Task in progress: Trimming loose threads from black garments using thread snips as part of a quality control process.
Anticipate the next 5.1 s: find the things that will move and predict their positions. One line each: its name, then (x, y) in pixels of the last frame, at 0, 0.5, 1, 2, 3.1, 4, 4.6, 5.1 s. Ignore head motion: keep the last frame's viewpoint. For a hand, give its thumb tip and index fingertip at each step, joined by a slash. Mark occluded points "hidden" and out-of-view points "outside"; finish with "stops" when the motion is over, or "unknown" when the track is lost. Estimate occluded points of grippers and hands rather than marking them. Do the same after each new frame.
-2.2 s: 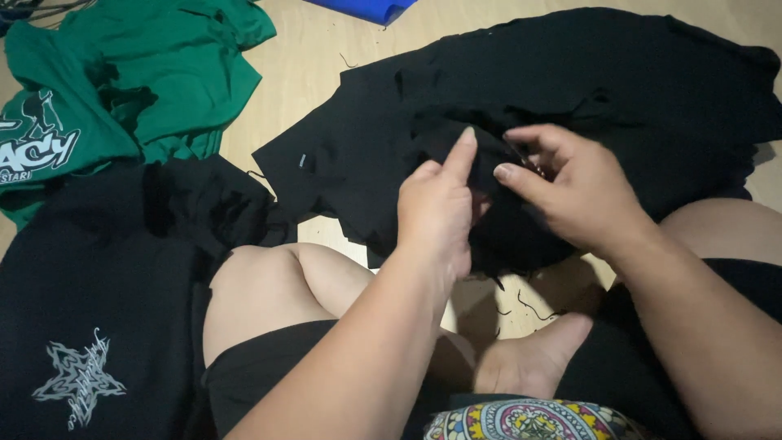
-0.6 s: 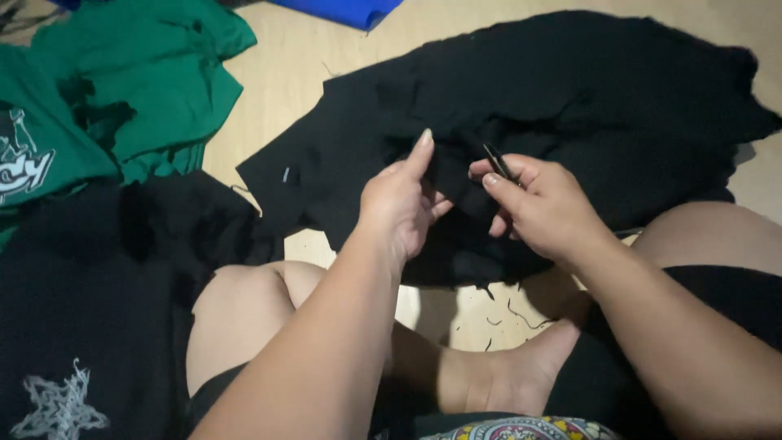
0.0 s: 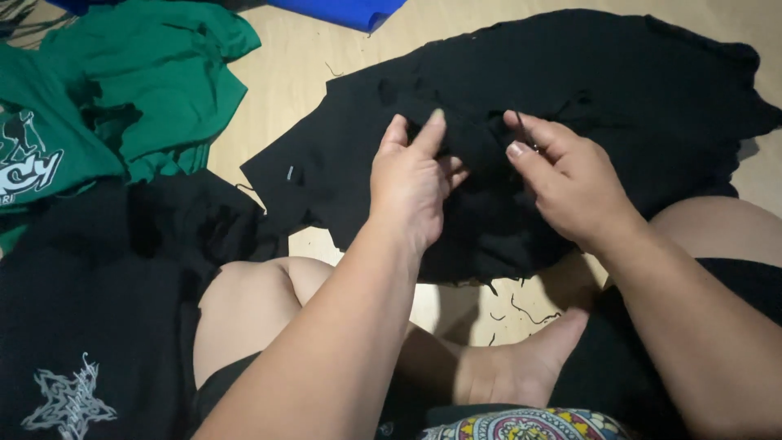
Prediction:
black thread snips: (528, 137) (522, 120) (500, 129) (497, 141) stops
left hand: (437, 108)/(390, 114) (447, 118)/(444, 131) (449, 127)/(437, 142) (459, 135)/(445, 149) (456, 134)/(449, 144) (450, 124)/(454, 131) (469, 142)/(460, 157) (458, 135)/(457, 136)
right hand: (520, 148)/(507, 126) (535, 121)/(507, 113) (517, 146)/(510, 133) (517, 152)/(510, 149) (519, 151)/(523, 160) (519, 156)/(518, 172) stops

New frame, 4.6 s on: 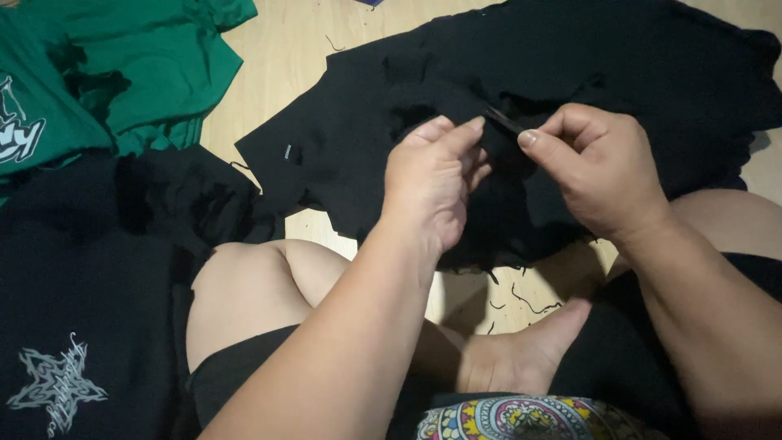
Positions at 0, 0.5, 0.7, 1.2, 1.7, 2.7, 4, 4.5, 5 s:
black thread snips: (510, 125) (509, 122) (510, 122) (513, 121) (520, 131) (520, 121) (535, 116) (524, 123) (534, 124)
left hand: (474, 123)/(465, 139) (463, 115)/(462, 117) (465, 116)/(461, 113) (482, 131)/(446, 104) (480, 129)/(435, 89) (483, 117)/(450, 100) (485, 97)/(478, 92) (472, 79)/(484, 92) (444, 68)/(441, 80)
right hand: (530, 139)/(527, 152) (531, 137)/(528, 156) (532, 140)/(532, 158) (533, 138)/(532, 151) (540, 144)/(537, 159) (541, 137)/(540, 155) (548, 125)/(552, 141) (542, 136)/(548, 146) (553, 137)/(560, 149)

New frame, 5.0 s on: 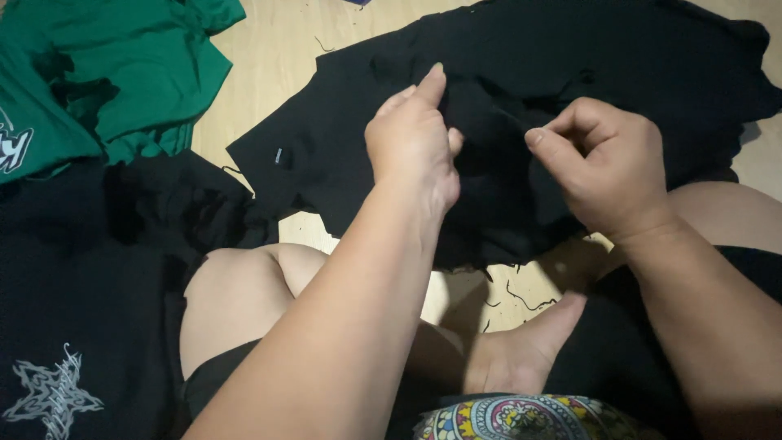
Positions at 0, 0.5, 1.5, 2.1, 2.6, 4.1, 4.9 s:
black thread snips: (519, 125) (518, 125) (518, 117) (518, 119) (520, 110) (529, 111) (527, 111)
left hand: (429, 71)/(427, 83) (430, 83)/(437, 79) (477, 98)/(448, 86) (477, 100)/(450, 90) (478, 97)/(451, 91) (461, 72)/(473, 82) (472, 86)/(481, 92)
right hand: (538, 137)/(545, 149) (534, 135)/(542, 146) (536, 127)/(543, 141) (538, 131)/(542, 142) (540, 124)/(540, 151) stops

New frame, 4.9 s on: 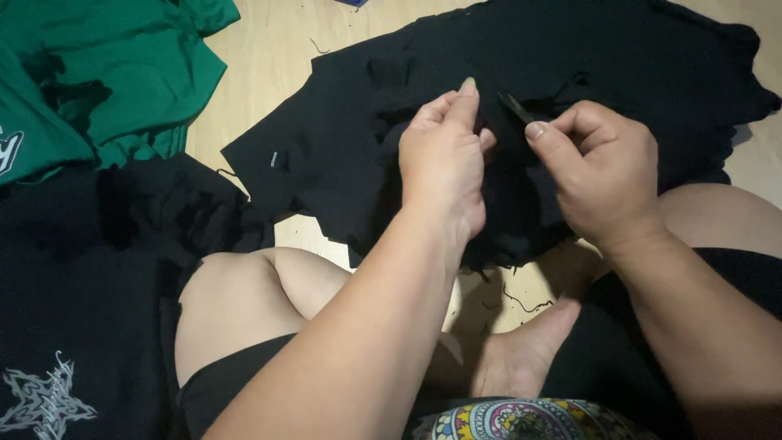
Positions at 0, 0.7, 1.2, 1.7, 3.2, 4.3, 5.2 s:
left hand: (466, 88)/(475, 94) (464, 81)/(474, 92) (469, 93)/(446, 68) (476, 97)/(435, 87) (469, 88)/(419, 79) (478, 91)/(424, 73) (507, 117)/(434, 73)

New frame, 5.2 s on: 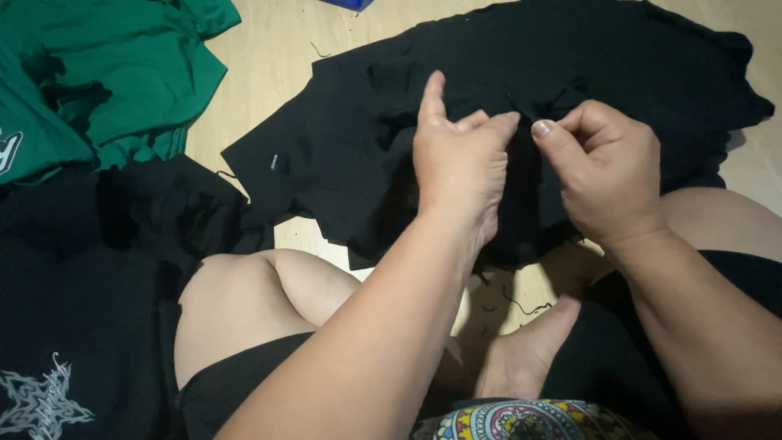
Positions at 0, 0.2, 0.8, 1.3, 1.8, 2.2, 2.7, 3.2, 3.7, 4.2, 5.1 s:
black thread snips: (529, 114) (524, 115) (502, 145) (520, 124) (519, 118) (522, 115) (526, 112) (522, 113) (523, 111) (531, 104) (530, 107)
left hand: (508, 121)/(436, 76) (444, 98)/(444, 93) (496, 106)/(482, 158) (474, 82)/(479, 100) (475, 67)/(484, 88) (472, 87)/(460, 66) (504, 122)/(467, 79) (483, 68)/(479, 77) (490, 94)/(480, 89) (498, 102)/(477, 78) (500, 108)/(468, 83)
right hand: (543, 127)/(548, 151) (542, 129)/(546, 152) (524, 161)/(529, 171) (541, 140)/(548, 154) (538, 134)/(545, 146) (540, 130)/(547, 141) (544, 123)/(550, 137) (541, 126)/(544, 143) (543, 129)/(546, 145) (547, 121)/(547, 147) (549, 127)/(549, 153)

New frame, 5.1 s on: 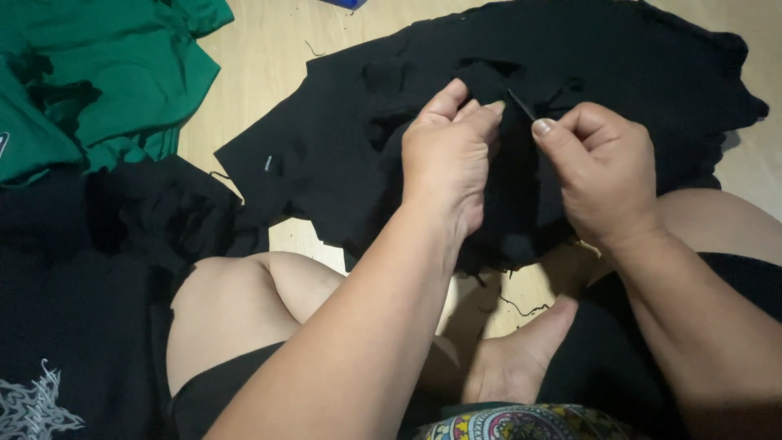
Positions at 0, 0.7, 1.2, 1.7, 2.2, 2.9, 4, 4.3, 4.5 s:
black thread snips: (525, 109) (523, 111) (517, 114) (503, 129) (515, 118) (511, 122) (513, 128) (520, 130) (520, 129)
left hand: (495, 110)/(463, 85) (496, 118)/(465, 90) (484, 113)/(493, 104) (477, 92)/(462, 134) (440, 72)/(463, 109) (457, 102)/(461, 94) (479, 124)/(456, 85) (481, 124)/(436, 81) (488, 125)/(438, 82)
right hand: (545, 129)/(545, 155) (542, 128)/(544, 154) (537, 131)/(539, 154) (524, 144)/(530, 162) (535, 133)/(539, 148) stops

